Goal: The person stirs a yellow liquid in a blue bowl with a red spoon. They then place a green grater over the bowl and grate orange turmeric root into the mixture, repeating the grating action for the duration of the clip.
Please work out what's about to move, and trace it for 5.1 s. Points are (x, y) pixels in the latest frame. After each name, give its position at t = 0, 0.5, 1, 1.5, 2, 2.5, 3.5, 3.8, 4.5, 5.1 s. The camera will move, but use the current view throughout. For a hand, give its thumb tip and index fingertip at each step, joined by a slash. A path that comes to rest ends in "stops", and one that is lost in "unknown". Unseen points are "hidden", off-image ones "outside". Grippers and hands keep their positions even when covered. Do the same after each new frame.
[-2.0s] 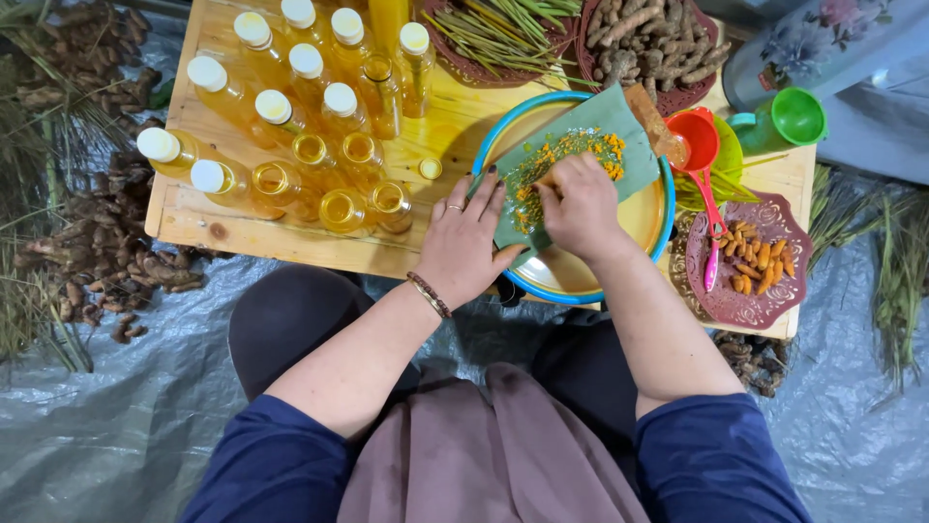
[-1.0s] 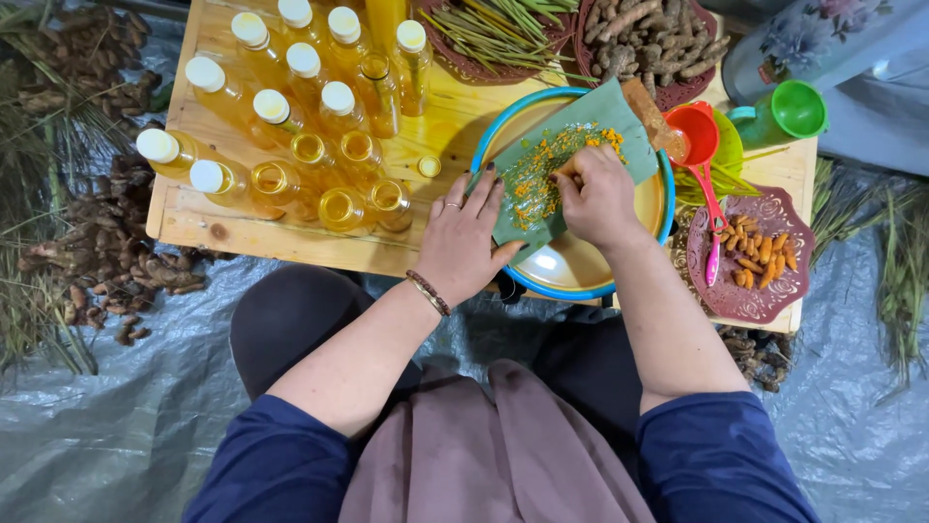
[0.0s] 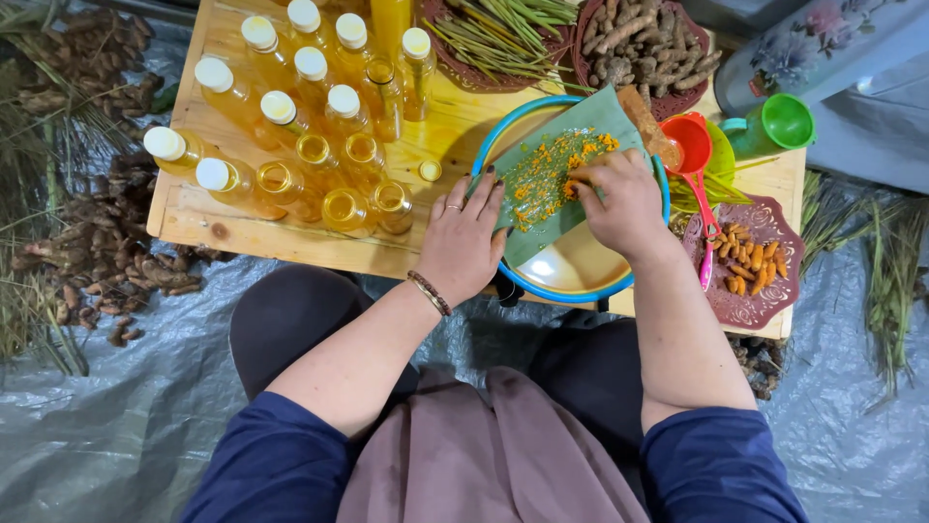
small turmeric piece: (570, 186) (558, 188) (558, 191) (530, 213) (532, 206) (542, 205) (542, 202) (562, 192) (544, 198) (568, 186)
right hand: (577, 185)/(575, 176) (558, 190)/(564, 184) (561, 197)/(560, 188) (528, 209)/(528, 209) (533, 206)/(528, 208) (541, 202)/(538, 203) (544, 206)/(544, 205) (562, 198)/(563, 196) (542, 206)/(543, 204) (572, 192)/(568, 188)

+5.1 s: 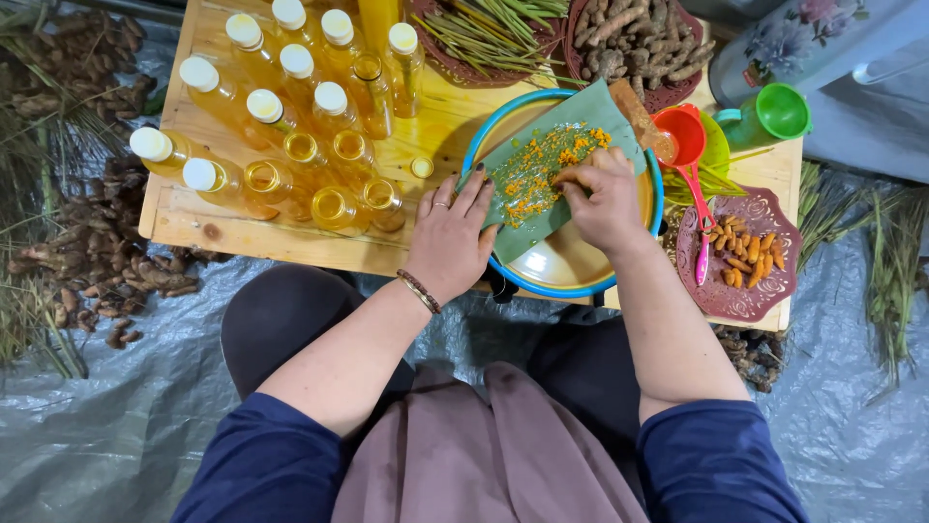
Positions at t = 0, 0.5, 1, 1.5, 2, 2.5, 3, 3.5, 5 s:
small turmeric piece: (559, 180) (675, 160) hidden hidden hidden hidden hidden hidden hidden
yellow-green lemongrass stalk: hidden hidden hidden (695, 116) (347, 205) (362, 195) (356, 196) (521, 167) (697, 86)
left hand: (496, 226)/(490, 184) (495, 226)/(494, 191) (491, 234)/(493, 204) (266, 177)/(245, 140) (315, 183)/(309, 148) (333, 198)/(329, 158) (327, 206)/(329, 162) (335, 205)/(341, 173) (213, 194)/(172, 160)
right hand: (563, 186)/(559, 182) (678, 159)/(683, 148) (741, 183)/(736, 178) (759, 136)/(771, 133) (391, 202)/(380, 201) (395, 201)/(390, 201) (375, 205)/(369, 202) (556, 163)/(549, 159) (771, 108)/(797, 99)

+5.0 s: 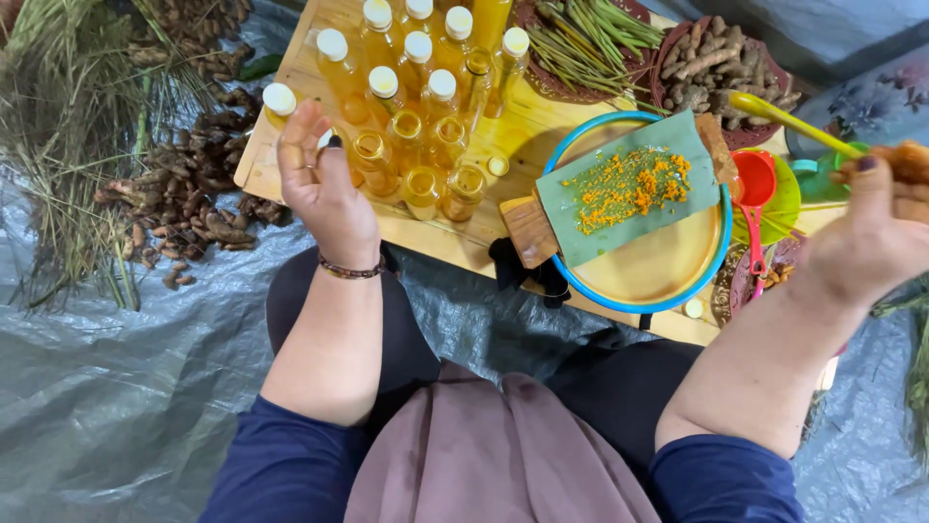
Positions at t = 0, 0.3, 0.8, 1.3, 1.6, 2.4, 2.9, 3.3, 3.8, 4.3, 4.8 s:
yellow-green lemongrass stalk: (795, 125) (563, 125) (491, 107) (885, 152) (841, 231) hidden hidden hidden hidden hidden hidden
peeled orange turmeric root: hidden hidden hidden hidden hidden hidden (824, 305) (827, 293) (601, 195) (586, 203) (607, 200)
left hand: (329, 148)/(307, 110) (370, 143)/(357, 102) (347, 133)/(317, 96) (350, 136)/(331, 99) (428, 152)/(425, 113) (554, 199)/(568, 170) (557, 206)/(568, 180) (557, 222)/(561, 180) (571, 244)/(557, 177) stops
right hand: (870, 156)/(900, 150) (615, 135)/(637, 123) (545, 106)/(556, 96) outside/(916, 208) (894, 260)/(915, 244) (850, 307)/(838, 296) (813, 306)/(820, 303) (814, 303)/(820, 286) (610, 210)/(601, 198) (582, 208)/(583, 201) (594, 200)/(602, 192)

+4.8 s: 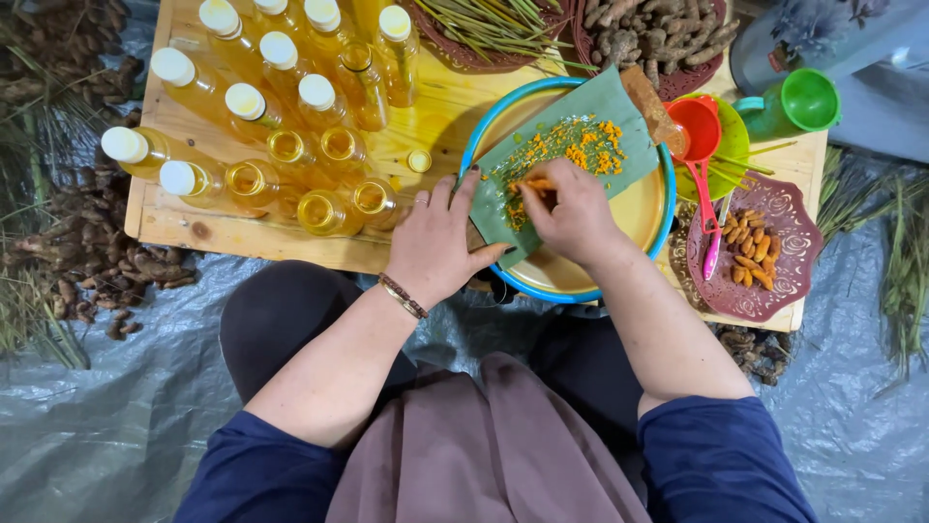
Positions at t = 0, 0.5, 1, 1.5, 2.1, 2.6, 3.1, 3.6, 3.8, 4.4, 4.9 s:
peeled orange turmeric root: (534, 186) (518, 174) (508, 182) (511, 171) (544, 139) (536, 154) (525, 166) (516, 189) (585, 142) (587, 145) (573, 157)
right hand: (520, 188)/(527, 178) (518, 179)/(518, 176) (508, 182)/(510, 181) (507, 173)/(514, 170) (543, 138)/(550, 133) (535, 153)/(541, 148) (526, 166)/(532, 165) (517, 190)/(521, 191) (579, 143)/(588, 142) (582, 154)/(594, 149) (571, 166)/(577, 160)

